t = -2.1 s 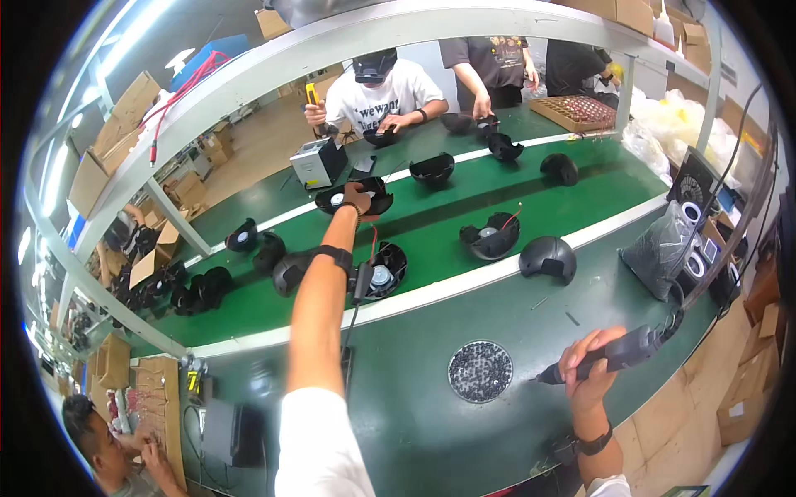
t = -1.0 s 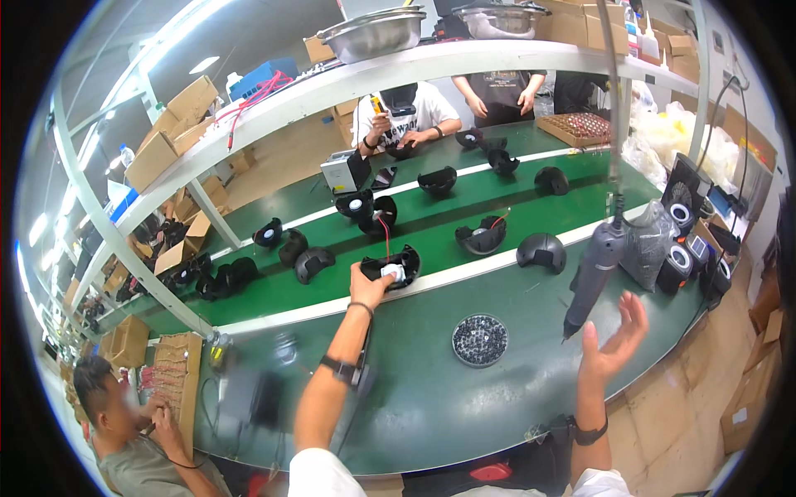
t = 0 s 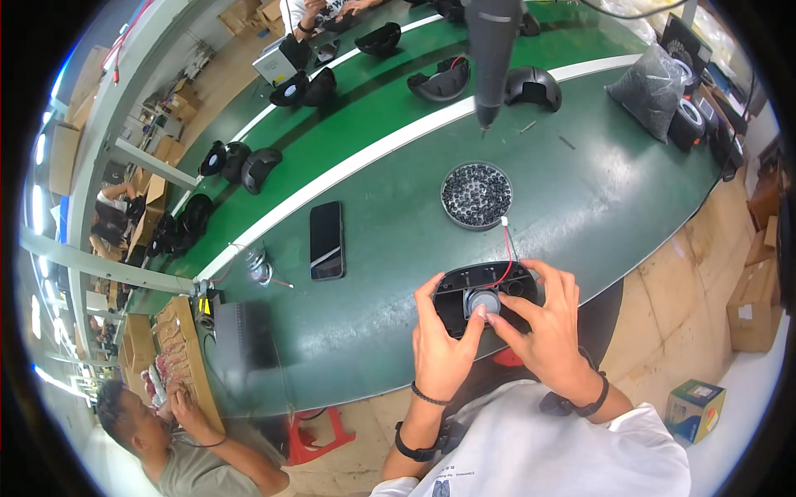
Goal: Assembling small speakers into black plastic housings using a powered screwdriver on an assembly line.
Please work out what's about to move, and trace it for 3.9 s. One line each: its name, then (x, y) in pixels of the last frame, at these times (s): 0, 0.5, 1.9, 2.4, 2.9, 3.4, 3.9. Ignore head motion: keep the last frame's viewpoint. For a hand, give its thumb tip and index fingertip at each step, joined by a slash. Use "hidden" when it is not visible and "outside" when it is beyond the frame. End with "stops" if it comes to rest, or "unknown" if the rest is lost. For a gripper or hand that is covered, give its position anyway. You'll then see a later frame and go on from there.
left hand: (480, 308)/(444, 277) (474, 307)/(444, 275) (477, 307)/(447, 280) (474, 304)/(447, 278) (471, 300)/(428, 270) (432, 215)/(428, 201) (472, 209)/(472, 199)
right hand: (497, 321)/(508, 298) (488, 320)/(502, 294) (489, 322)/(502, 290) (490, 319)/(502, 289) (548, 132)/(605, 73) (453, 67)/(448, 51) unknown

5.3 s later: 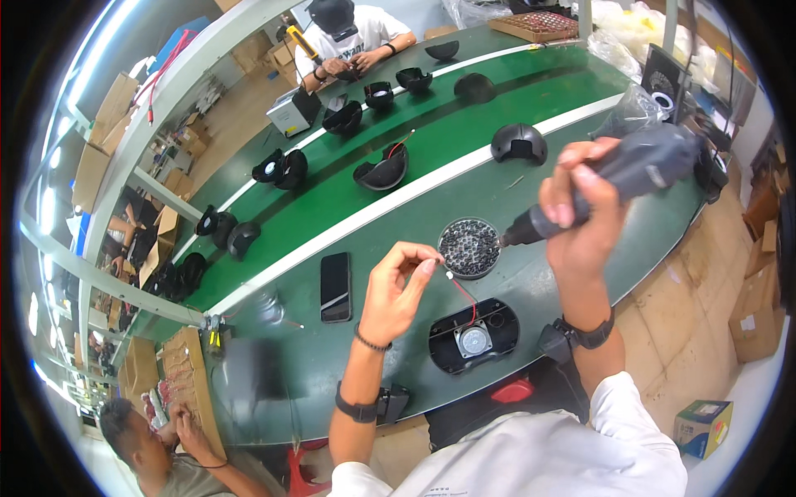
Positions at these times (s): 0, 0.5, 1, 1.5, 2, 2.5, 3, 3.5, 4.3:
grey powered screwdriver: (609, 183) (634, 292) (630, 305) (652, 325) (652, 334) (651, 343) (641, 332) (618, 322) (577, 318)
black plastic housing with speaker: (474, 335) (474, 335) (474, 335) (474, 335) (474, 335) (474, 335) (474, 335) (480, 330) (481, 320)
small black screw: (440, 261) (453, 344) (457, 343) (484, 354) (492, 364) (487, 367) (480, 362) (471, 343) hidden
left hand: (434, 263)/(433, 260) (443, 346)/(441, 336) (442, 351)/(454, 340) (475, 357)/(475, 343) (483, 366)/(483, 354) (484, 371)/(482, 360) (481, 375)/(473, 349) (470, 339)/(443, 318) (483, 327)/(454, 304)
right hand: (582, 172)/(593, 147) (668, 305)/(669, 261) (652, 321)/(660, 278) (669, 335)/(690, 282) unknown

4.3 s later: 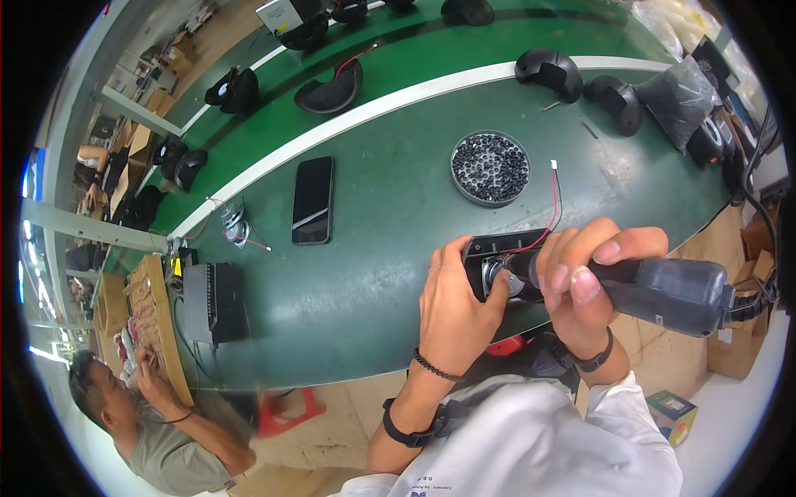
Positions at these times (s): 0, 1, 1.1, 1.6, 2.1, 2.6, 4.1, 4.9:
grey powered screwdriver: (628, 286) (615, 299) (616, 298) (718, 283) (750, 300) (722, 355) (690, 390) (688, 330)
black plastic housing with speaker: (504, 263) (509, 261) (509, 261) (513, 281) (513, 281) (513, 281) (513, 281) (502, 271)
small black screw: hidden hidden hidden hidden hidden (472, 357) (520, 376) hidden
left hand: (501, 272)/(468, 237) (503, 277)/(476, 237) (502, 277)/(476, 236) (486, 272)/(432, 229) (466, 174)/(466, 166) (469, 355)/(456, 341) (515, 383)/(499, 362) (487, 318)/(510, 274)
right hand: (572, 275)/(611, 241) (546, 291)/(593, 266) (545, 292)/(592, 266) (725, 292)/(740, 250) unknown

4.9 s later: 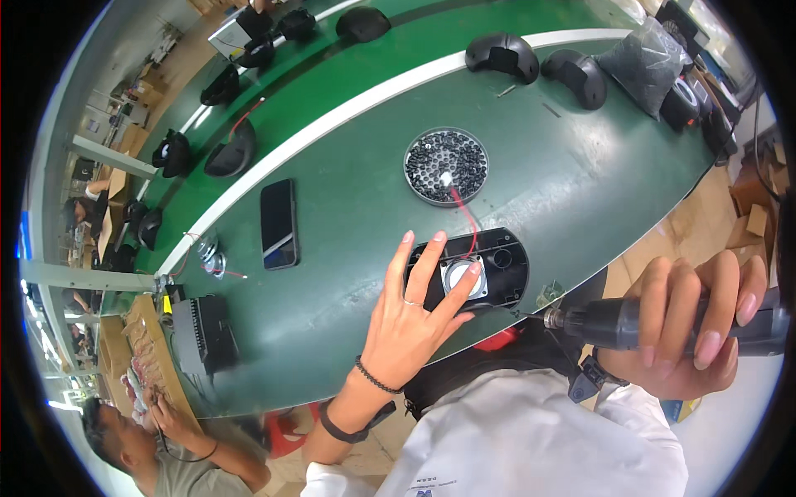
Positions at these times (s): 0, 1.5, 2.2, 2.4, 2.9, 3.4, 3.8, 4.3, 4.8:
grey powered screwdriver: (672, 326) (469, 179) (568, 238) (726, 220) (626, 124) (621, 111) (633, 84) (545, 14) (545, 14)
black plastic housing with speaker: (469, 272) (483, 266) (483, 262) (458, 270) (274, 47) (251, 67) stops
black plastic housing with speaker: (233, 150) (233, 150) (233, 150) (233, 150) (233, 150) (233, 150) (211, 184) (299, 234) (445, 300)
left hand: (463, 320)/(479, 273) (464, 310)/(491, 268) (473, 306)/(487, 265) (460, 310)/(468, 266) (305, 63)/(286, 66) (196, 166)/(164, 184) (204, 192)/(200, 191) (272, 230)/(274, 208) (392, 303)/(384, 266)
right hand: (723, 353)/(745, 297) (579, 302)/(614, 261) (536, 321)/(570, 282) (708, 285)/(718, 234) (584, 140)/(596, 129) (588, 119)/(604, 96) (608, 93)/(610, 72) (572, 209)/(605, 167) (525, 270)/(515, 244)

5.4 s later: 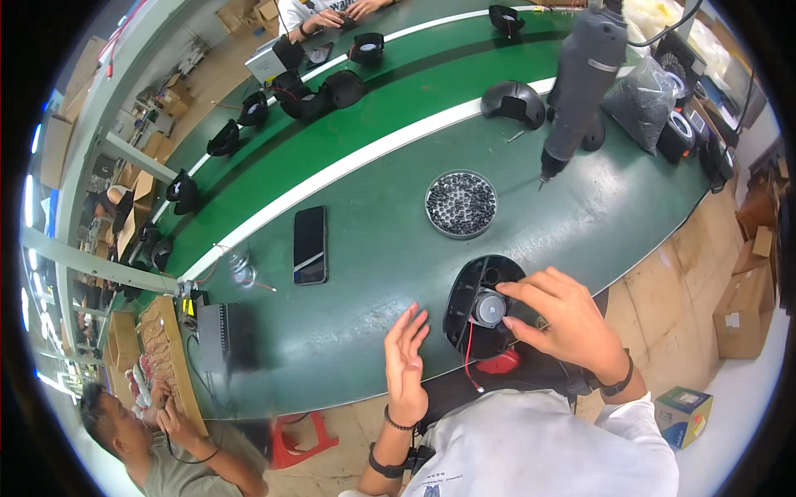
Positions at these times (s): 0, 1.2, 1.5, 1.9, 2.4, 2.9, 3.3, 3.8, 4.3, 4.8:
grey powered screwdriver: (581, 87) (581, 87) (581, 87) (581, 87) (581, 87) (581, 87) (511, 43) (602, 137) (589, 139) (597, 154)
black plastic housing with speaker: (485, 307) (492, 292) stops
left hand: (424, 352)/(408, 309) (491, 327)/(447, 261) (489, 327)/(444, 260) (490, 327)/(443, 259) (491, 329)/(441, 260) (465, 370)/(419, 297) (425, 270)/(423, 251) (443, 193)/(442, 185) (450, 208)/(452, 200) (462, 216)/(460, 207)
right hand: (516, 321)/(507, 289) (502, 313)/(505, 284) (503, 312)/(504, 284) (503, 313)/(505, 283) (543, 286)/(557, 255) (476, 134)/(512, 54) (471, 37)/(470, 14) (575, 123)/(571, 108) (584, 110)/(580, 94) (612, 120)/(596, 101)

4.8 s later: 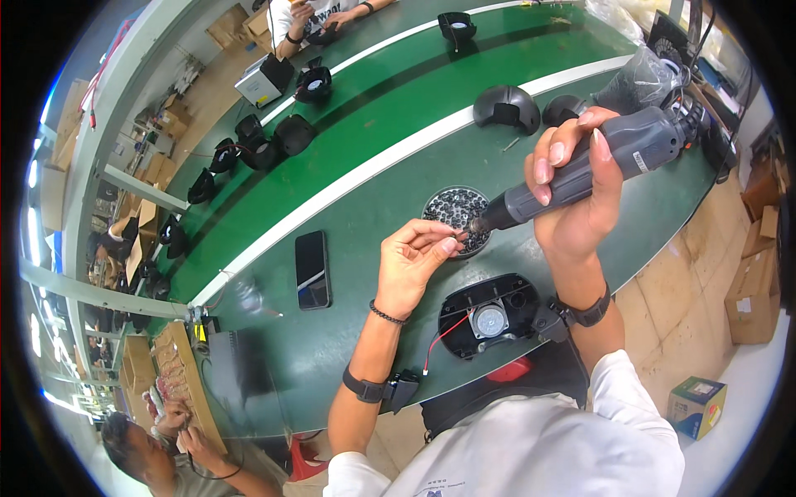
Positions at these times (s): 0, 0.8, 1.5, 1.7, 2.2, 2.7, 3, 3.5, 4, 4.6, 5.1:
grey powered screwdriver: (591, 164) (614, 173) (637, 294) (615, 298) (577, 296) (579, 296) (601, 293) (546, 95) (524, 69) stops
black plastic housing with speaker: (488, 316) (488, 316) (493, 304) (494, 300) (494, 297) (490, 299) (490, 301) (491, 308) (489, 320) (492, 311) (494, 313)
small black screw: (458, 236) (469, 249) hidden hidden hidden hidden hidden hidden hidden hidden hidden
left hand: (452, 240)/(449, 229) (463, 252)/(463, 227) (503, 350)/(507, 323) (506, 350)/(510, 320) (513, 348)/(514, 322) (510, 349)/(511, 321) (504, 347)/(509, 320) (495, 351)/(506, 323) (486, 378)/(453, 368) (493, 341)/(441, 289) unknown
right hand: (603, 137)/(585, 113) (643, 152)/(613, 133) (696, 319)/(667, 268) (637, 336)/(621, 275) (560, 339)/(564, 271) (558, 335)/(565, 272) (612, 325)/(604, 270) (498, 122)/(497, 91) (511, 340)/(512, 311) (503, 330)/(510, 301) (506, 328)/(511, 299)

